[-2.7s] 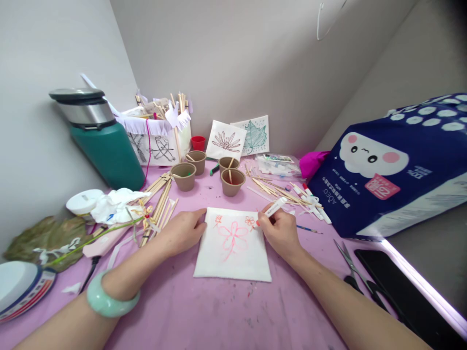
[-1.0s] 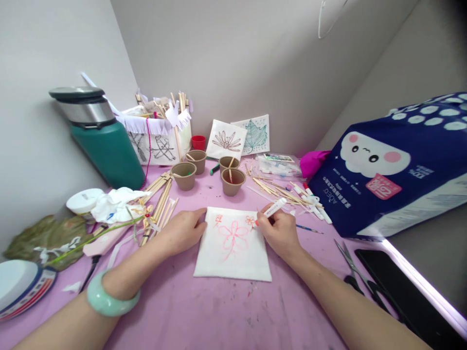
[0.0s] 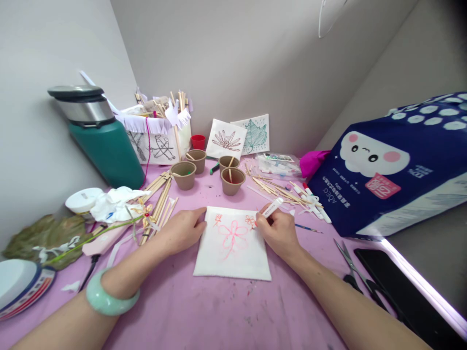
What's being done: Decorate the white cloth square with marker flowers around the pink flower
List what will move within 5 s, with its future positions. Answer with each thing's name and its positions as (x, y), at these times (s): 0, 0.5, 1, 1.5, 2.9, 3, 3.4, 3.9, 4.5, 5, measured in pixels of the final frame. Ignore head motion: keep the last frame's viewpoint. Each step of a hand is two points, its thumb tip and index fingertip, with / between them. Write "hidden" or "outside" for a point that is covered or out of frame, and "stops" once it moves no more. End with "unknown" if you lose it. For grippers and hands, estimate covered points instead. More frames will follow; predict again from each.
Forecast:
white marker with orange tip: (270, 210) (272, 208) (269, 210) (281, 203) (270, 208) (270, 208) (268, 209) (269, 209) stops
left hand: (204, 222)/(209, 221) (204, 222)/(209, 219) (204, 222)/(209, 220) (204, 222)/(210, 218) (205, 221)/(211, 213) (204, 221)/(211, 213) (205, 221)/(212, 211) (204, 221)/(211, 214) (204, 221)/(208, 222) (204, 221)/(208, 223)
right hand: (260, 215)/(260, 220) (262, 214)/(263, 219) (259, 216)/(259, 222) (268, 206)/(268, 212) (260, 213)/(259, 219) stops

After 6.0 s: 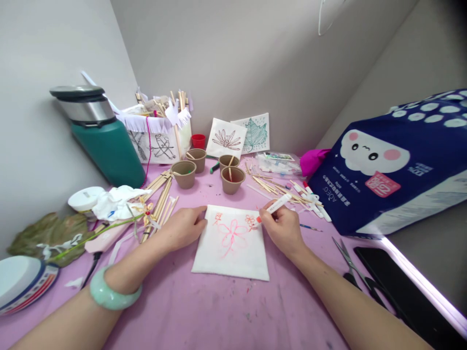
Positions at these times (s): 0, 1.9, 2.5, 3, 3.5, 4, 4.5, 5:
white marker with orange tip: (275, 206) (284, 199) (286, 201) (280, 204) (285, 203) (285, 202) (285, 204) (284, 178)
left hand: (204, 220)/(208, 219) (207, 222)/(214, 214) (209, 218)/(215, 212) (225, 225)/(228, 228) (222, 216)/(223, 218) (213, 198)/(213, 200) (194, 202)/(200, 185) (207, 216)/(208, 216)
right hand: (262, 210)/(262, 217) (267, 201)/(268, 213) (270, 198)/(270, 206) (265, 201)/(266, 209) (270, 200)/(268, 207) (271, 200)/(270, 207) (270, 201)/(269, 207) (264, 177)/(266, 182)

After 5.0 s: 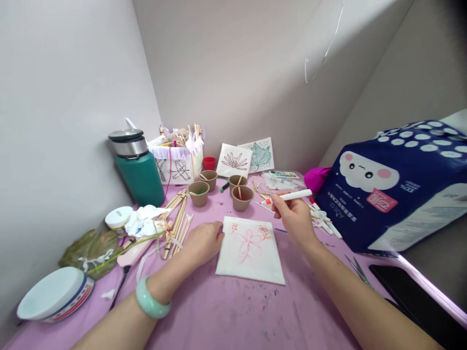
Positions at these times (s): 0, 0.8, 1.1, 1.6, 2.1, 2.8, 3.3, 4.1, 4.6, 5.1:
white marker with orange tip: (289, 196) (283, 220) (290, 226) (297, 237) (292, 237) (292, 236) (292, 235) (290, 237) stops
right hand: (271, 196)/(273, 201) (271, 219)/(273, 227) (277, 224)/(279, 232) (283, 238)/(282, 248) (280, 239)/(281, 249) (280, 238)/(281, 248) (281, 236)/(281, 245) (278, 239)/(279, 248) stops

